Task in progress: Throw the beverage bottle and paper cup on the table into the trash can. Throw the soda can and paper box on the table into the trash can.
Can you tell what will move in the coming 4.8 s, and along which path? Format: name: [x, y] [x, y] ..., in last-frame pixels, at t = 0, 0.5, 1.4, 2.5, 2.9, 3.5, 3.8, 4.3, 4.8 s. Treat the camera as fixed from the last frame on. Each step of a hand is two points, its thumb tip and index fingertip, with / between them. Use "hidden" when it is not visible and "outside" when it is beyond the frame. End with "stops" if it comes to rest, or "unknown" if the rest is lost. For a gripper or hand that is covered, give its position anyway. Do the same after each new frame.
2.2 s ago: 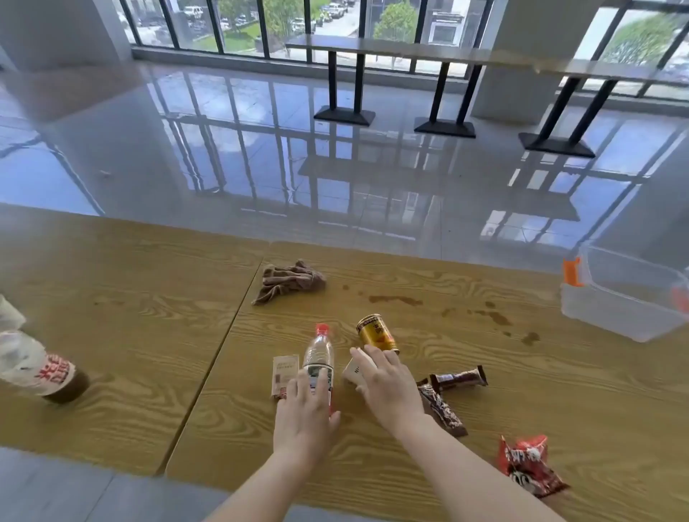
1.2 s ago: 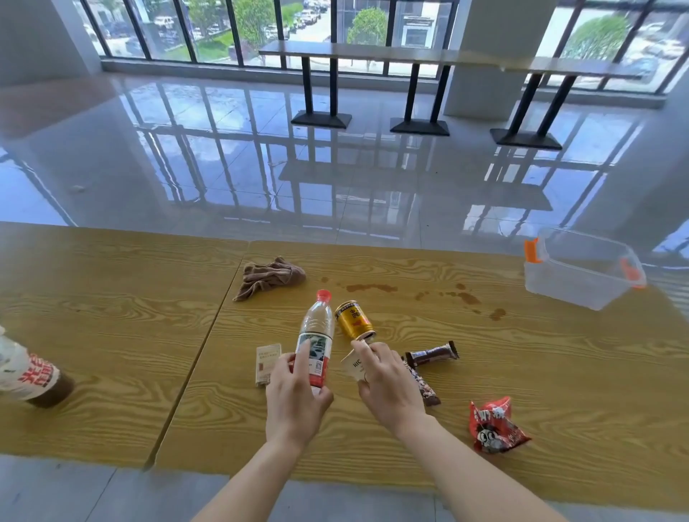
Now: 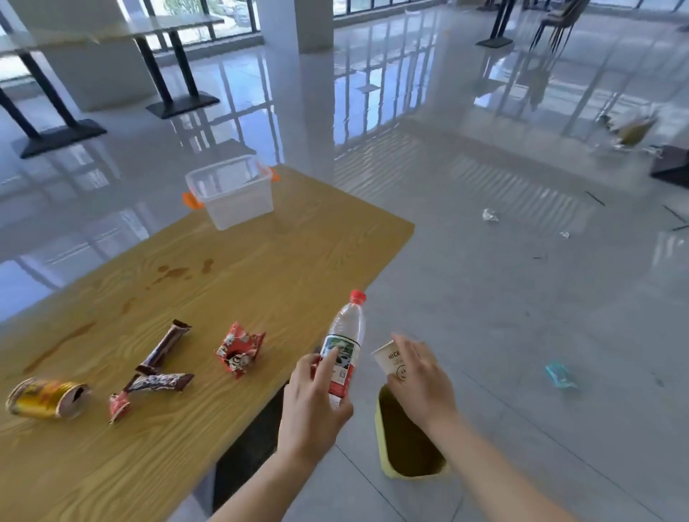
clear plastic bottle with red cap: [343, 343] [389, 408] [393, 429] [400, 450] stops
paper cup: [391, 360] [433, 422] [416, 440] [417, 455] stops
left hand: [350, 398]/[335, 347] [414, 426]/[401, 393] [414, 423]/[407, 410] [410, 394]/[404, 367] [377, 371]/[366, 338] [236, 390]/[212, 356] [103, 435]/[65, 408] outside outside
right hand: [391, 373]/[397, 334] [441, 421]/[447, 390] [425, 432]/[433, 411] [433, 397]/[436, 372] [419, 361]/[419, 329] [281, 351]/[276, 314] [161, 371]/[150, 335] [27, 406]/[16, 372] [24, 412]/[4, 374]

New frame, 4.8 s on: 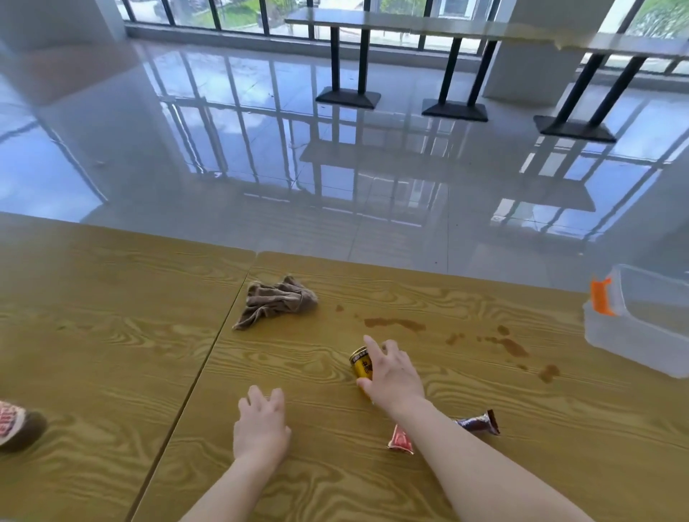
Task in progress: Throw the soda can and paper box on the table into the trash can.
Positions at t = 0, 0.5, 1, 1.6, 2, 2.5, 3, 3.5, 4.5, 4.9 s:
gold soda can: [362, 366] [376, 364] [470, 420] outside outside outside outside outside stops
small beige paper box: [295, 400] [306, 387] [399, 395] outside outside outside outside outside stops
left hand: [278, 423]/[279, 404] [303, 404]/[303, 383] [401, 434]/[406, 409] outside outside outside outside outside outside outside
right hand: [359, 376]/[369, 333] [376, 379]/[382, 338] [469, 451]/[497, 404] outside outside outside outside outside outside outside

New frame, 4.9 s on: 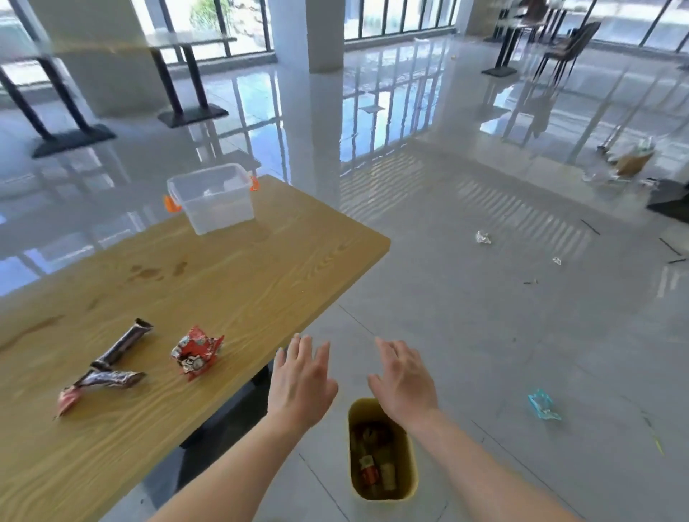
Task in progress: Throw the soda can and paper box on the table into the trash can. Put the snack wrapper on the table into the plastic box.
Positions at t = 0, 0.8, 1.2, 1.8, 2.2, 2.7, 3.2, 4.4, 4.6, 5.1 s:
clear plastic box with orange latches: [212, 198] [212, 198] [212, 198] [212, 198] [213, 192] [211, 194] [116, 219] outside outside outside
dark brown snack bar wrapper: [122, 344] [122, 344] [122, 344] [122, 344] [122, 344] [122, 344] [122, 344] [122, 344] [122, 344] [111, 355]
left hand: [334, 372]/[328, 338] [87, 369]/[72, 335] [72, 332]/[57, 300] [155, 216]/[137, 201] [180, 189]/[170, 190] [174, 200]/[169, 194] [67, 237]/[51, 219] outside outside [49, 415]/[36, 393]
right hand: [369, 371]/[378, 334] [156, 325]/[164, 287] [145, 289]/[153, 259] [218, 199]/[220, 183] [238, 180]/[241, 168] [243, 176]/[237, 171] [157, 186]/[145, 178] outside outside [109, 342]/[87, 338]

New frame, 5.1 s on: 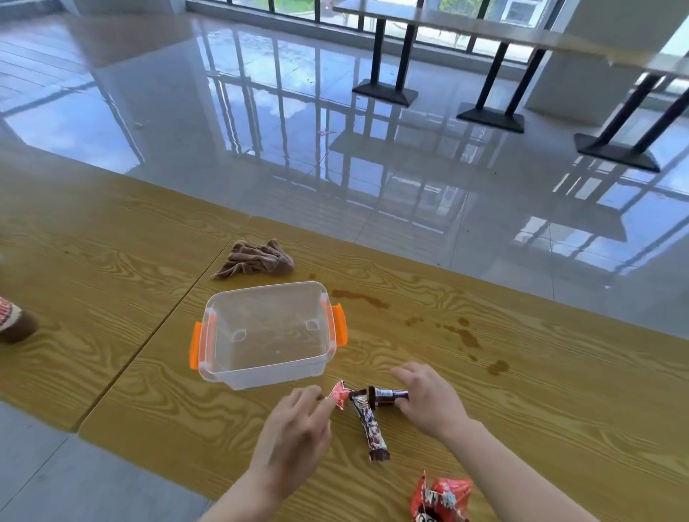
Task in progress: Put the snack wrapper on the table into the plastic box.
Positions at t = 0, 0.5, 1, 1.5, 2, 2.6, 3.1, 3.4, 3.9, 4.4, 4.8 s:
small pink candy wrapper: [340, 394] [341, 383] [342, 354] [249, 324] [261, 351] stops
dark brown snack bar wrapper: [388, 396] [387, 391] [384, 322] [281, 302] [270, 328] [294, 351] stops
brown and white patterned snack bar wrapper: [369, 425] [369, 425] [369, 425] [369, 425] [369, 425] [369, 425] [369, 425] [368, 434] [363, 395] [374, 397] [359, 334]
crumpled red snack bag: [440, 499] [440, 499] [440, 499] [440, 499] [440, 499] [440, 499] [440, 499] [440, 499] [429, 491] [432, 449] [418, 372]
left hand: [325, 427]/[336, 400] [336, 402]/[345, 390] [337, 374]/[343, 348] [245, 332]/[240, 343] [252, 332]/[247, 336] [286, 327]/[288, 308] [364, 396]/[366, 378] [375, 418]/[364, 398] [359, 420]/[368, 400] [361, 401]/[374, 382] [348, 351]/[361, 324]
right hand: [398, 396]/[390, 367] [411, 393]/[403, 397] [397, 337]/[390, 328] [300, 310]/[292, 310] [289, 321]/[287, 325] [329, 315]/[318, 299] [413, 389]/[411, 367] [418, 475]/[430, 423] [421, 492]/[429, 456] [432, 439]/[438, 426] [413, 363]/[423, 345]

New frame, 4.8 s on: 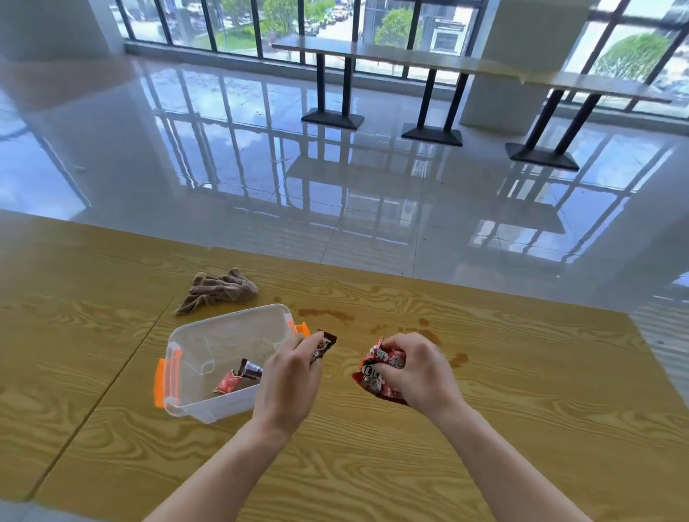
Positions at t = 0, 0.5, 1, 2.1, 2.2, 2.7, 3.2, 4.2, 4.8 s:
clear plastic box with orange latches: [229, 361] [229, 361] [229, 361] [234, 358] [234, 359] [236, 354] [307, 333] [539, 339] [582, 310]
brown and white patterned snack bar wrapper: [322, 346] [229, 330] [215, 347] [203, 379] stops
crumpled red snack bag: [380, 372] [288, 338] [227, 344] [241, 372] stops
left hand: [313, 363]/[322, 335] [220, 349]/[228, 323] [214, 366]/[214, 346] [182, 372]/[171, 347] [179, 369]/[173, 349] [175, 369]/[174, 359] [247, 329]/[248, 323] [472, 316]/[473, 312] [524, 296]/[525, 293]
right hand: [374, 364]/[381, 346] [292, 331]/[298, 311] [236, 343]/[234, 334] [285, 331]/[282, 311] [281, 334]/[285, 315] [294, 332]/[294, 327] [360, 317]/[367, 319] [597, 340]/[601, 348] [633, 314]/[623, 315]

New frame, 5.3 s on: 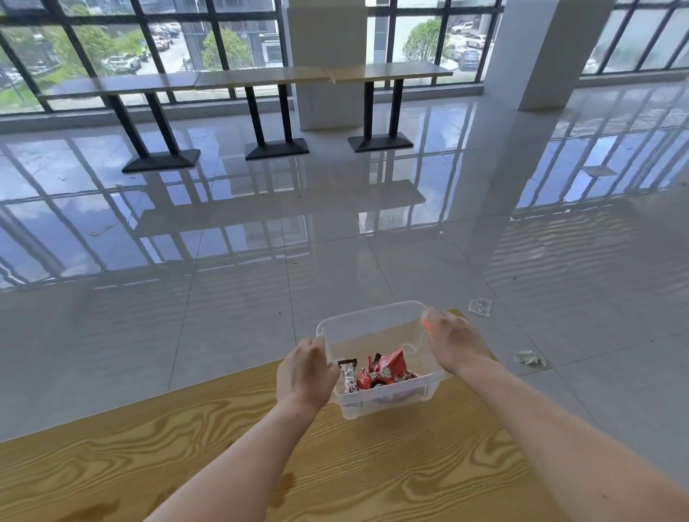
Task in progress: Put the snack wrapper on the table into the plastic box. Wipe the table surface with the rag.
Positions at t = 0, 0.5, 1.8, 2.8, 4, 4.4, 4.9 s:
brown rag: outside outside outside outside outside [328, 466] [301, 467]
left hand: [327, 359]/[323, 360] [335, 355]/[327, 334] outside outside outside stops
right hand: [438, 325]/[431, 323] [431, 322]/[429, 315] outside outside outside [301, 516]/[313, 473] [279, 520]/[279, 478]

